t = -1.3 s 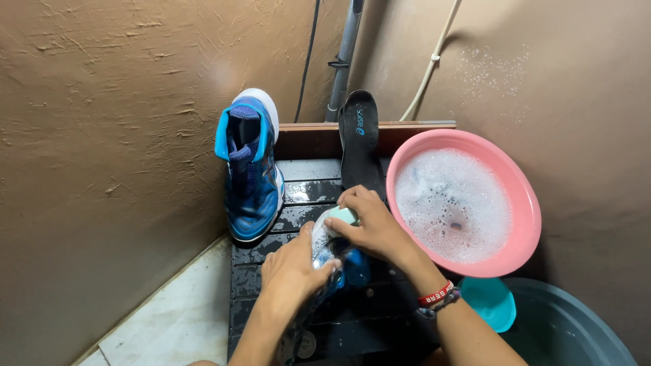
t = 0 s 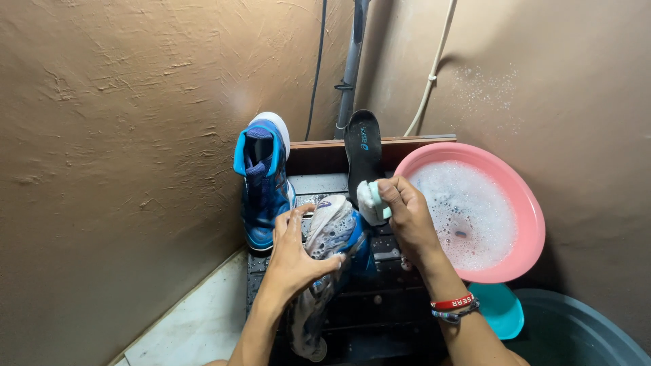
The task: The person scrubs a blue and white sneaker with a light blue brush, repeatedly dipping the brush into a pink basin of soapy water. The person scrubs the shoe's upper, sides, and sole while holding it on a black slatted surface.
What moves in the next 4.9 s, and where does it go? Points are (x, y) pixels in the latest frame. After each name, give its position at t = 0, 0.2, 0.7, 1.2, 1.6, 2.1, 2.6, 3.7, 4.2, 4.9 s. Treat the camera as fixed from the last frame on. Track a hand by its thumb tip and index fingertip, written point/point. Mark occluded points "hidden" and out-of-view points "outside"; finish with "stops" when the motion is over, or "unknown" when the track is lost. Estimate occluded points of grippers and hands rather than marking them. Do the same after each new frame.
soapy blue and white sneaker: (325, 266) (329, 287) (350, 288) (338, 288) (334, 285) (338, 289) (342, 288) (340, 277) (345, 285) (332, 285)
light blue scrub brush: (372, 201) (354, 210) (369, 223) (355, 233) (350, 222) (336, 225) (332, 240) (337, 224) (326, 239) (355, 205)
left hand: (341, 265)/(314, 207) (341, 265)/(330, 220) (363, 288)/(337, 243) (342, 271)/(315, 252) (337, 274)/(314, 265) (335, 273)/(314, 264) (325, 281)/(307, 251) (337, 272)/(302, 253) (332, 273)/(301, 256) (346, 262)/(304, 230)
right hand: (381, 179)/(378, 195) (352, 196)/(358, 206) (359, 217)/(368, 222) (345, 234)/(355, 226) (340, 222)/(350, 216) (327, 228)/(333, 218) (322, 247)/(332, 236) (327, 222)/(333, 219) (314, 246)/(328, 238) (347, 196)/(357, 202)

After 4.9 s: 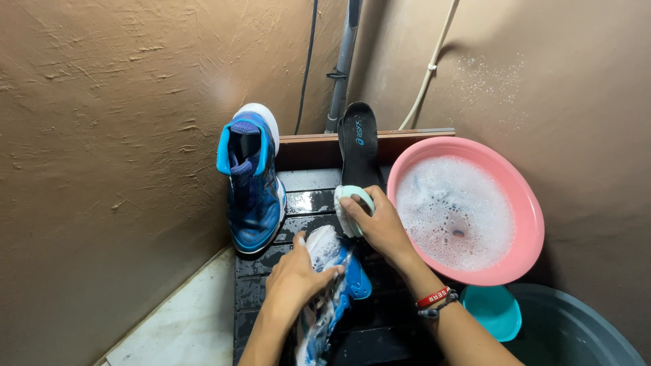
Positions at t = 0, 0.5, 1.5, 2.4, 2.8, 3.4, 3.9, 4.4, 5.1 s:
soapy blue and white sneaker: (328, 292) (330, 293) (327, 294) (332, 278) (331, 268) (324, 272) (333, 287) (337, 303) (320, 296)
light blue scrub brush: (352, 207) (351, 227) (357, 232) (406, 241) (403, 261) (368, 309) (400, 222) (383, 271) (375, 233)
left hand: (343, 267)/(297, 232) (332, 278)/(308, 231) (331, 267)/(308, 258) (339, 279)/(306, 215) (346, 293)/(320, 213) (323, 309)/(327, 227) (298, 308)/(329, 235) (355, 318)/(345, 263) (306, 291)/(311, 235)
right hand: (344, 198)/(354, 204) (336, 238)/(349, 225) (342, 213)/(361, 227) (402, 277)/(422, 217) (384, 293)/(405, 249) (335, 332)/(357, 302) (386, 241)/(390, 220) (368, 298)/(388, 267) (372, 222)/(375, 229)

